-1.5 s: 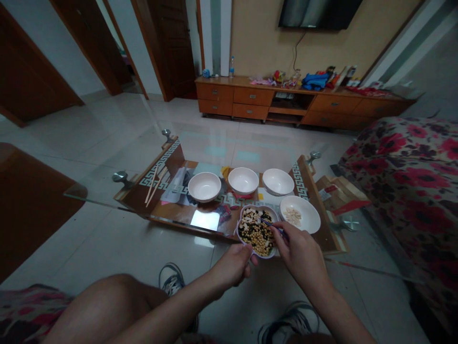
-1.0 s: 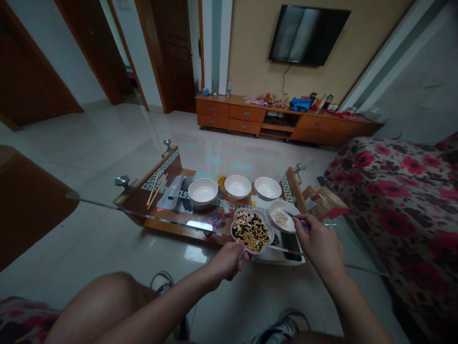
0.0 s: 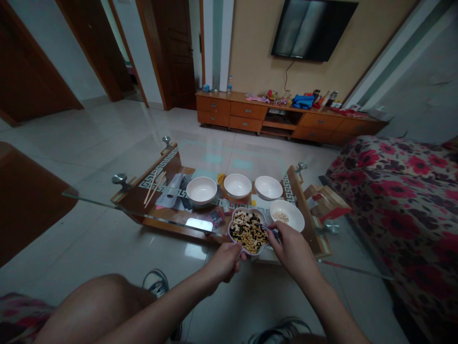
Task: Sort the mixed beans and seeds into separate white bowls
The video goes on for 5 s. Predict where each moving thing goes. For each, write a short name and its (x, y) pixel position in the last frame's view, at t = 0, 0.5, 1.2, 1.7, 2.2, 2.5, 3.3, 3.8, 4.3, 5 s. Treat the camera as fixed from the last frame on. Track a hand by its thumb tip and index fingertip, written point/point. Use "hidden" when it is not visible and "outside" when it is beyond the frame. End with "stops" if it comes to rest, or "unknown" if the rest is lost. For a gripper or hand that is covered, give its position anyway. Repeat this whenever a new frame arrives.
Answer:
purple tweezers: (268, 227) (264, 223) (265, 226) (266, 227) (264, 227) (264, 226) (285, 219) (268, 227) (256, 233) (246, 233)
right hand: (269, 231)/(268, 231) (265, 226)/(264, 226) (265, 228)/(262, 229) (267, 230)/(264, 230) (265, 229)/(262, 229) (266, 229)/(263, 228) (284, 221)/(285, 220) (268, 230)/(270, 231) (256, 235)/(256, 235) (248, 235)/(246, 235)

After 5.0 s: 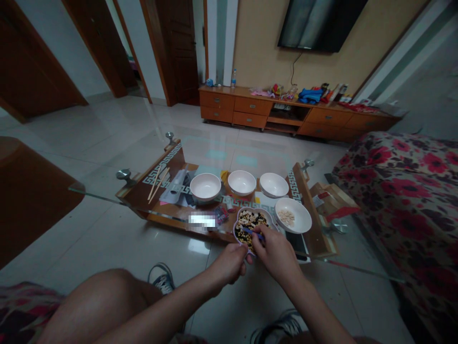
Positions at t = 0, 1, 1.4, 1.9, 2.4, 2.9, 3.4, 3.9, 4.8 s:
purple tweezers: (253, 233) (302, 218) (285, 224) (275, 226) (274, 226) (275, 225) (289, 216) (294, 218) (275, 238)
right hand: (255, 235)/(253, 235) (303, 220)/(304, 219) (285, 224)/(285, 225) (276, 227)/(275, 227) (276, 228)/(272, 228) (276, 227)/(274, 228) (291, 220)/(290, 219) (294, 221)/(295, 220) (277, 237)/(281, 239)

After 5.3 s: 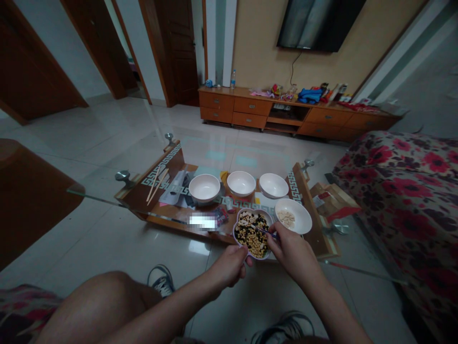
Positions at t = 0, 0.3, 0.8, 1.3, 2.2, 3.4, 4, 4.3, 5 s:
purple tweezers: (268, 232) (266, 232) (264, 232) (287, 218) (269, 228) (262, 228) stops
right hand: (269, 234)/(270, 236) (266, 235)/(266, 237) (266, 234)/(265, 237) (288, 223)/(290, 223) (271, 231)/(271, 231) (264, 233)/(262, 231) stops

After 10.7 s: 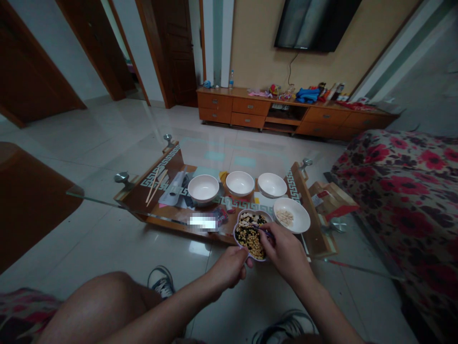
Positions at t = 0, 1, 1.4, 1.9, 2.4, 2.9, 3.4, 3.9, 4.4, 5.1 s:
purple tweezers: (259, 228) (254, 231) (256, 231) (284, 214) (299, 216) (297, 215) (291, 223) (284, 223) (271, 228) (267, 227)
right hand: (262, 231)/(261, 229) (258, 234)/(255, 234) (260, 234)/(256, 231) (287, 221)/(286, 217) (300, 218)/(301, 216) (299, 219)/(301, 217) (291, 223)/(291, 225) (285, 223)/(285, 224) (273, 229)/(275, 231) (269, 230)/(269, 230)

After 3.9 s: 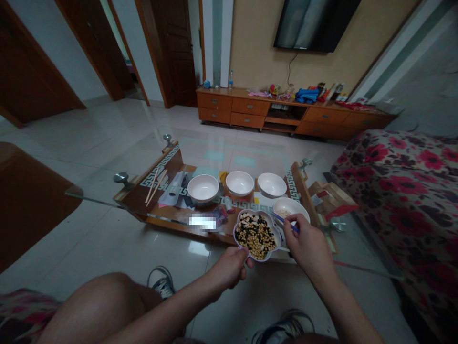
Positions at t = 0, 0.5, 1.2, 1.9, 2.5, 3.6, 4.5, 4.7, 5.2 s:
purple tweezers: (285, 223) (272, 228) (268, 227) (265, 228) (267, 226) (278, 223) (268, 226) stops
right hand: (285, 223)/(286, 223) (274, 229)/(276, 230) (269, 229)/(269, 230) (268, 230)/(268, 233) (269, 228)/(269, 232) (279, 226)/(281, 227) (270, 228)/(271, 229) stops

